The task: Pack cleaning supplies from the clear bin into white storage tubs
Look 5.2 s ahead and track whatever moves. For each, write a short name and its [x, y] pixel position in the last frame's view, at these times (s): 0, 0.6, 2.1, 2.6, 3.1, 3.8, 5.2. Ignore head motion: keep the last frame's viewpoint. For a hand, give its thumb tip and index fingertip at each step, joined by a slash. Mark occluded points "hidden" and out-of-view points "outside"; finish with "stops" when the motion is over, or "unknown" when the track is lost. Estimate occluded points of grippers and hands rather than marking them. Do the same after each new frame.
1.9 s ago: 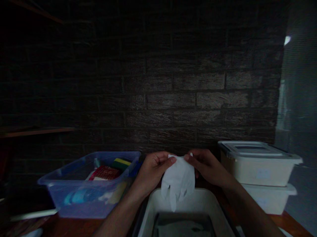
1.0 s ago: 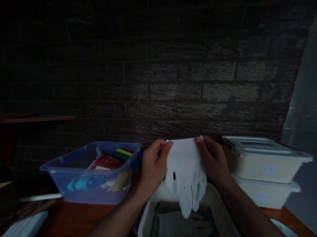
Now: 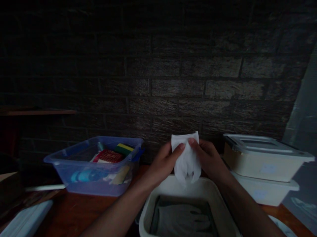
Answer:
white fabric glove: [187, 159] [191, 153] [183, 170] [168, 158] [167, 158] [161, 151] [175, 169]
left hand: [184, 144]/[185, 144] [182, 144]/[182, 153] [179, 144]/[178, 150] [161, 131]/[160, 142] [170, 135]/[167, 147] [163, 131]/[161, 142] [175, 138]/[173, 149]
right hand: [190, 141]/[186, 150] [195, 137]/[192, 146] [182, 160]/[186, 171] [191, 169]/[196, 174] [184, 181]/[178, 158] [188, 177]/[181, 176] [182, 192]/[182, 191]

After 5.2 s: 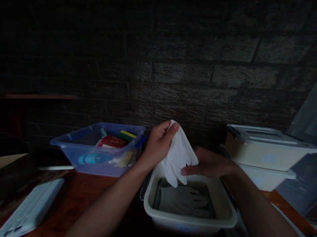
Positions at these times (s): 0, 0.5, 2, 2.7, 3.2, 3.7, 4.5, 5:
white fabric glove: [178, 155] [172, 147] [181, 148] [177, 149] [174, 148] [184, 178] [186, 150] [188, 153]
left hand: [179, 125]/[176, 136] [163, 116]/[163, 127] [181, 128]/[179, 139] [165, 118]/[166, 128] [166, 118]/[165, 129] [197, 152]/[189, 142] [184, 131]/[182, 140] [182, 128]/[179, 138]
right hand: [184, 175]/[184, 174] [194, 177]/[198, 178] [188, 176]/[176, 146] [192, 185]/[192, 179] [206, 181]/[193, 167] [192, 144]/[193, 150] [200, 129]/[201, 138] [197, 131]/[193, 139]

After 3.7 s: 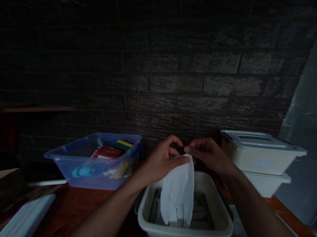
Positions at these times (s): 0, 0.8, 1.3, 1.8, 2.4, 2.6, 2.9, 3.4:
white fabric glove: [178, 188] [180, 158] [182, 161] [187, 153] [177, 159] [176, 158] [179, 148] [181, 158]
left hand: [190, 160]/[183, 150] [177, 140]/[176, 148] [175, 137]/[173, 146] [184, 144]/[182, 148] [180, 146]/[180, 149] [177, 142]/[176, 145] [169, 140]/[166, 142] [168, 147]/[169, 152]
right hand: [185, 152]/[187, 158] [192, 137]/[194, 145] [190, 139]/[186, 147] [197, 132]/[191, 135] [183, 175]/[177, 168] [184, 175]/[180, 172] [189, 151]/[188, 151] [190, 156]/[189, 155]

